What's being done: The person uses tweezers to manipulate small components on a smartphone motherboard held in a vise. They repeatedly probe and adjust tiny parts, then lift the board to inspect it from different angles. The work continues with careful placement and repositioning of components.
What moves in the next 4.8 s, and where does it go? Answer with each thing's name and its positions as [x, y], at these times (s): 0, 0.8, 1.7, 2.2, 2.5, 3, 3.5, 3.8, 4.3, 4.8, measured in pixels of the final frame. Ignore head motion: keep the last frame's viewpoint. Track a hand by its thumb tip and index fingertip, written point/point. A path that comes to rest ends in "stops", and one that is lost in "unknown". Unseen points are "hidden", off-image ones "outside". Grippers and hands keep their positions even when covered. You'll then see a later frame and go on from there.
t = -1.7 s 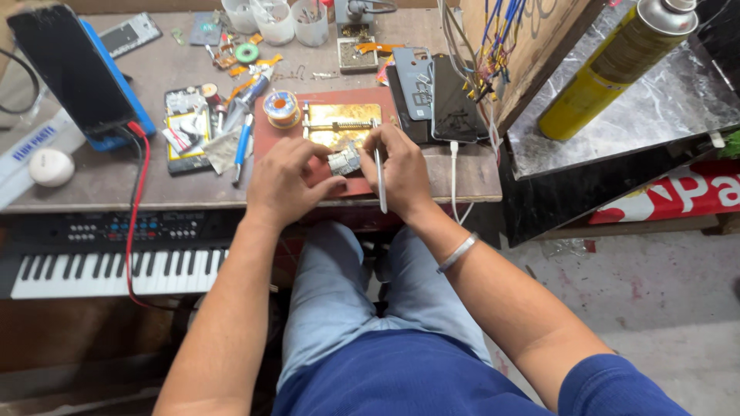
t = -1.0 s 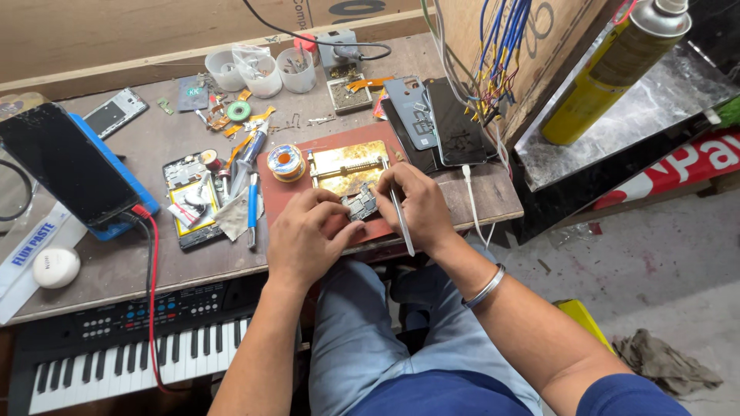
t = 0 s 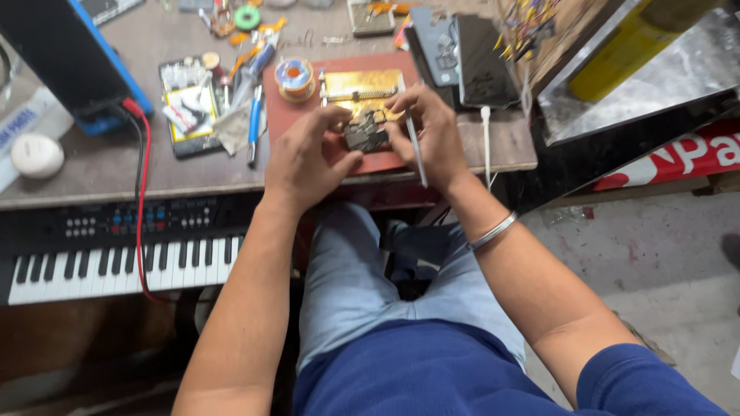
smartphone motherboard: [367, 133] [375, 162] [380, 166] [378, 166] [378, 167] [377, 159] stops
straight metal tweezers: [414, 144] [419, 153] [437, 145] [431, 151] [432, 154] [441, 147] [444, 181] stops
left hand: [357, 156]/[343, 112] [360, 184]/[358, 132] [368, 193]/[364, 140] [365, 190]/[362, 122] [365, 188]/[358, 122] [365, 184]/[360, 122] [366, 184]/[357, 128] [368, 183]/[357, 125] [364, 182]/[357, 126] [360, 177]/[359, 126]
right hand: [389, 124]/[398, 110] [396, 138]/[405, 134] [410, 142]/[427, 130] [414, 144]/[424, 140] [414, 151]/[424, 145] [438, 149]/[433, 131] [413, 195]/[410, 179] stops

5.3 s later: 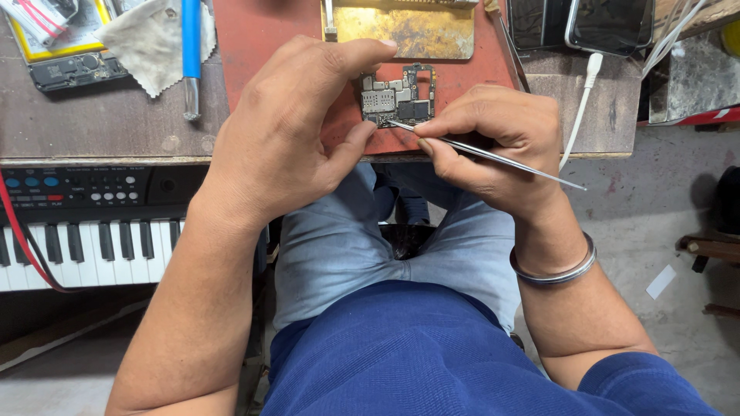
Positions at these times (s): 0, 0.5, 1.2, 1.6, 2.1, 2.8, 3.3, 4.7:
smartphone motherboard: [397, 98] [387, 83] [348, 28] [336, 26] [310, 4] [318, 31] [311, 35] outside
straight metal tweezers: [487, 155] [535, 158] outside [507, 83] stops
left hand: [361, 121]/[379, 52] [360, 114]/[383, 35] [343, 73]/outside [320, 48]/outside [308, 22]/outside [299, 44]/[313, 39] [292, 50]/[305, 43] [496, 9]/outside
right hand: [427, 140]/[426, 125] [457, 112]/[471, 96] outside [475, 8]/outside outside outside outside [572, 10]/outside

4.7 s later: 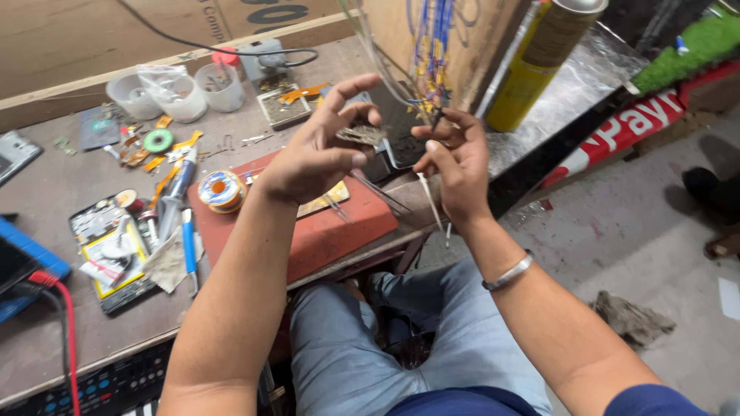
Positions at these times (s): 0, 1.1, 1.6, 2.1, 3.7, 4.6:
smartphone motherboard: [361, 135] [383, 149] [383, 155] [354, 213] [400, 280] [402, 285]
left hand: [363, 167]/[378, 81] [395, 183]/[384, 108] [389, 188]/[385, 104] [313, 222]/[370, 176] [329, 280]/[424, 243] [312, 297]/[429, 246]
right hand: [432, 144]/[447, 112] [454, 137]/[470, 124] [420, 150]/[420, 140] [414, 132]/[414, 131] [410, 138]/[409, 138] [408, 137]/[409, 137]

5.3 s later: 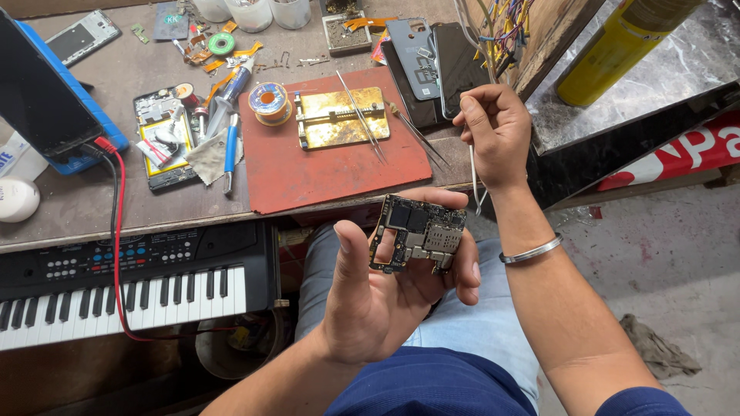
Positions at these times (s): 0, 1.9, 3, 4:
smartphone motherboard: [419, 233] hidden [415, 244] [484, 252]
right hand: [466, 100]/[468, 99] [466, 101]/[467, 101] [460, 104]/[460, 101] [450, 104]/[450, 105]

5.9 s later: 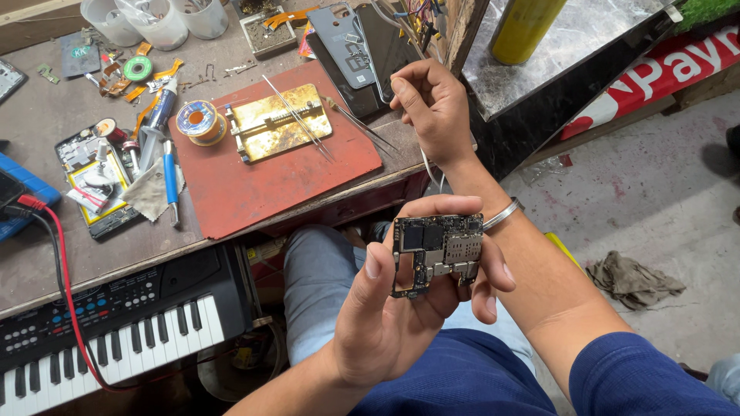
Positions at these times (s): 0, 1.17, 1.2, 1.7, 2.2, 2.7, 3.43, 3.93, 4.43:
smartphone motherboard: [437, 250] [438, 244] [439, 244] [440, 240] [438, 234] [410, 225] [405, 227] [342, 162] [242, 114]
left hand: [365, 245]/[469, 211] [369, 238]/[469, 211] [368, 237]/[468, 211] [377, 234]/[467, 208] [371, 226]/[464, 205] [340, 217]/[437, 196] [329, 221]/[434, 197] [276, 154]/[364, 123] [185, 84]/[258, 73]
right hand: [397, 83]/[396, 83] [399, 82]/[399, 83] [399, 82]/[399, 83] [402, 81]/[403, 80] [406, 77]/[407, 76] [404, 73]/[405, 73] [404, 76]/[404, 76] [402, 73]/[403, 73] [400, 68]/[402, 68]

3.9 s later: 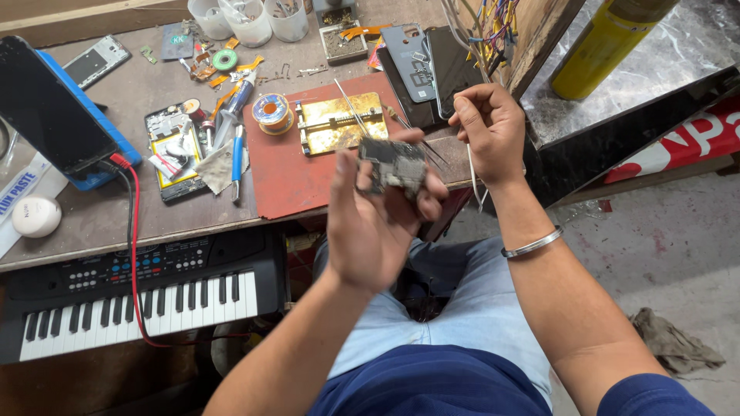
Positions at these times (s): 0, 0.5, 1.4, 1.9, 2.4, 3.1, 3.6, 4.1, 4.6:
smartphone motherboard: [392, 168] [304, 112] [292, 116] [291, 117] [293, 116] [292, 116] [291, 115] [289, 113] [287, 103]
left hand: [334, 151]/[418, 134] [262, 79]/[325, 77] [237, 91]/[308, 82] [243, 94]/[310, 85] [246, 95]/[309, 85] [238, 90]/[308, 80] [239, 94]/[307, 84] [237, 83]/[303, 72] [235, 63]/[297, 50]
right hand: [457, 94]/[458, 95] [456, 89]/[457, 90] [460, 235]/[448, 225] unknown

